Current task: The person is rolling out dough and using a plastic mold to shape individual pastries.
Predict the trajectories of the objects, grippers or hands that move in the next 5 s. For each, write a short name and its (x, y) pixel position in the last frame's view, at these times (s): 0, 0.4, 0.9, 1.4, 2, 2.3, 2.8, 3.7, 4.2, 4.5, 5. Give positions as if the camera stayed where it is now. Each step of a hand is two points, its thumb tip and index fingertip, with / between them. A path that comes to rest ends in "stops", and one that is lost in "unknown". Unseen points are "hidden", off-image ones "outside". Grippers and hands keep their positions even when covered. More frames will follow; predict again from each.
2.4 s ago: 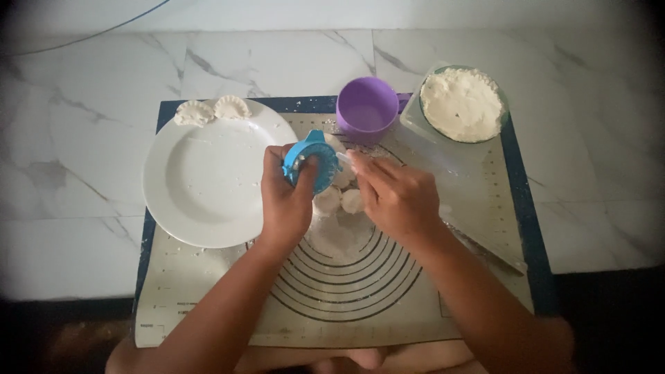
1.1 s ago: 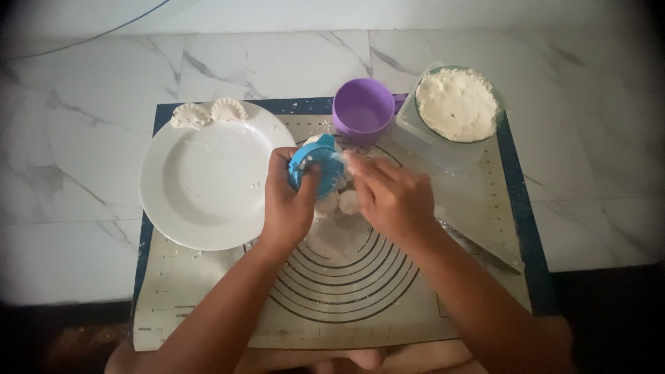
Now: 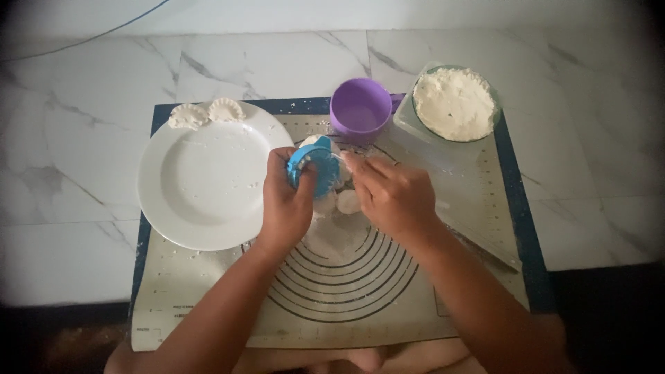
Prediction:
blue plastic pastry mold: (315, 168) (315, 168) (317, 169) (317, 170) (330, 170) stops
left hand: (309, 170)/(304, 159) (310, 170)/(304, 157) (311, 168)/(306, 157) (313, 170)/(310, 160) (310, 172)/(322, 147) (313, 171)/(325, 145) (313, 174)/(322, 146) (315, 174)/(328, 148) stops

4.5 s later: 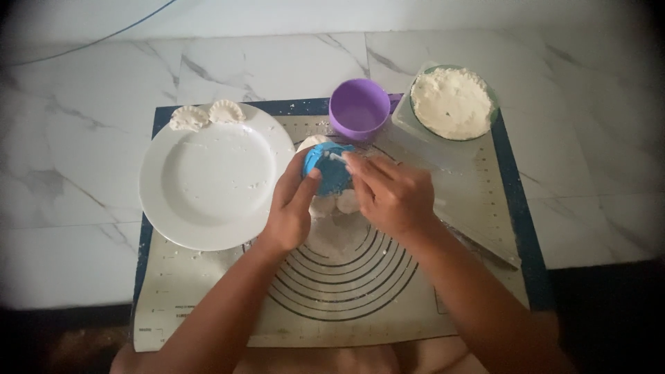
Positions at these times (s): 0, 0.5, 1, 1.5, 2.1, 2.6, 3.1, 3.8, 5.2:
blue plastic pastry mold: (329, 169) (331, 171) (330, 168) (301, 154) (298, 158) (299, 169) (307, 166) (315, 164) (315, 162)
thin clear plastic stick: (384, 179) (388, 176) (386, 182) (399, 195) (399, 198) (392, 205) (374, 196) stops
left hand: (314, 172)/(325, 147) (315, 174)/(327, 150) (315, 172)/(326, 148) (281, 161)/(289, 131) (276, 152)/(288, 129) (282, 160)/(293, 151) (296, 163)/(304, 152) (305, 163)/(309, 153) (303, 160)/(307, 152)
right hand: (356, 162)/(344, 154) (357, 162)/(350, 154) (351, 171)/(346, 167) (365, 196)/(368, 195) (362, 201)/(360, 192) (370, 201)/(352, 194) (342, 186)/(340, 178) (336, 184)/(331, 183) (347, 187)/(339, 187)

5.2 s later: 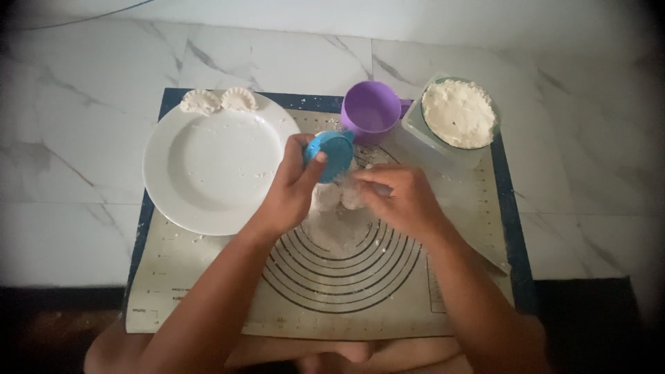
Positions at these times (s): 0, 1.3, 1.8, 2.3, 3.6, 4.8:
blue plastic pastry mold: (329, 156) (298, 247) (293, 245) stops
thin clear plastic stick: (393, 188) (455, 201) (451, 206) stops
small round dough ball: (353, 197) (353, 197) (353, 197) (362, 194) (338, 209) (370, 250)
thick cut piece of dough: (326, 196) (326, 196) (324, 193) (328, 194) (323, 162) (330, 168)
left hand: (319, 152)/(322, 145) (314, 233)/(320, 220) (325, 207)/(321, 185) (322, 208)/(324, 181) (316, 175)/(306, 149) (320, 182)/(308, 156)
right hand: (359, 183)/(351, 182) (413, 202)/(414, 182) (372, 208)/(367, 184) (368, 199)/(367, 181) (344, 217)/(336, 207) (372, 262)/(369, 245)

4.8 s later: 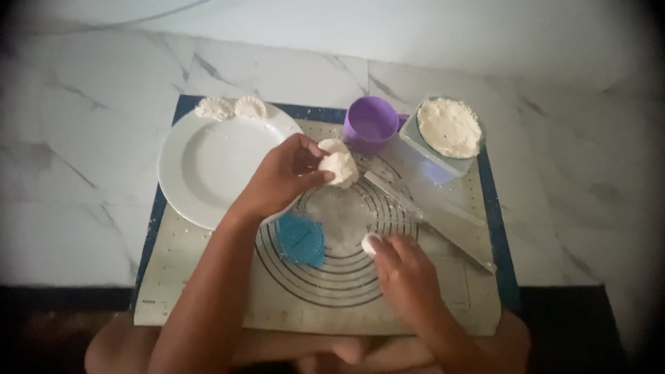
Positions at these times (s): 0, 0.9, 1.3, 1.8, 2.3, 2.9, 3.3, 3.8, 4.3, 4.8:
small round dough ball: (372, 245) (414, 252) (391, 217) (385, 204) (407, 187) (366, 171) (362, 179) (370, 185) (374, 192) (367, 178)
thick cut piece of dough: (338, 169) (339, 167) (337, 165) (336, 166) (348, 191) (352, 163) hidden hidden hidden hidden
left hand: (331, 179)/(321, 157) (330, 175)/(320, 158) (332, 174)/(320, 153) (332, 174)/(321, 152) (338, 198)/(340, 175) (347, 181)/(333, 156) (354, 199)/(350, 164) (341, 176)/(324, 147) (331, 167)/(318, 145) (333, 163)/(318, 142)
right hand: (373, 256)/(370, 241) (416, 261)/(415, 245) (393, 220)/(394, 213) (385, 207)/(387, 196) (415, 175)/(410, 159) (382, 147)/(356, 146) (364, 169)/(355, 164) (369, 170)/(360, 170) (359, 185)/(362, 176) (378, 158)/(359, 154)

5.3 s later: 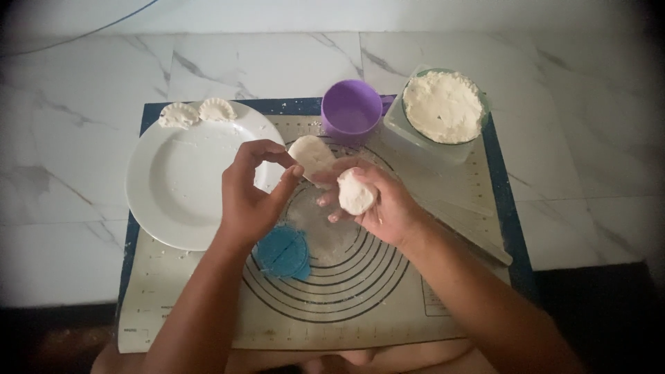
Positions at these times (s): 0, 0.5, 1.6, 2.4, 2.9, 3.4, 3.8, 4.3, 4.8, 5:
small round dough ball: (356, 191) (364, 205) (351, 192) (369, 214) (377, 188) (366, 186) (375, 198) (373, 195) (375, 185) (377, 194)
left hand: (299, 168)/(279, 149) (296, 168)/(282, 152) (297, 170)/(284, 154) (296, 167)/(284, 155) (295, 167)/(285, 155) (295, 167)/(285, 155) (295, 167)/(284, 157) stops
right hand: (355, 169)/(336, 164) (346, 174)/(354, 188) (355, 156)/(347, 170) (357, 172)/(370, 199) (395, 137)/(369, 151) (375, 149)/(358, 156) (380, 146)/(371, 175) (384, 145)/(363, 174) (378, 157)/(366, 152) (374, 158)/(372, 173)

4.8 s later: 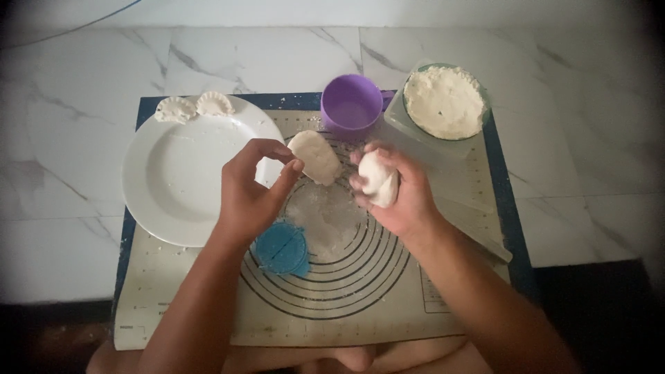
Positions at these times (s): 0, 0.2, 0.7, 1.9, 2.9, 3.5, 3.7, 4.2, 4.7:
small round dough ball: (378, 179) (380, 188) (378, 184) (379, 193) (380, 182) (341, 189) (330, 199) (260, 161) (251, 163)
left hand: (298, 163)/(289, 150) (298, 161)/(290, 152) (298, 160)/(287, 152) (293, 159)/(285, 149) (298, 158)/(288, 150) (363, 228)/(355, 163) (351, 216)/(347, 164) (287, 158)/(283, 143) (271, 157)/(270, 148)
right hand: (381, 150)/(369, 146) (377, 152)/(375, 167) (383, 146)/(370, 167) (377, 153)/(379, 178) (382, 150)/(369, 158) (377, 142)/(338, 156) (400, 136)/(327, 141) (423, 119)/(363, 118) (413, 123)/(361, 133)

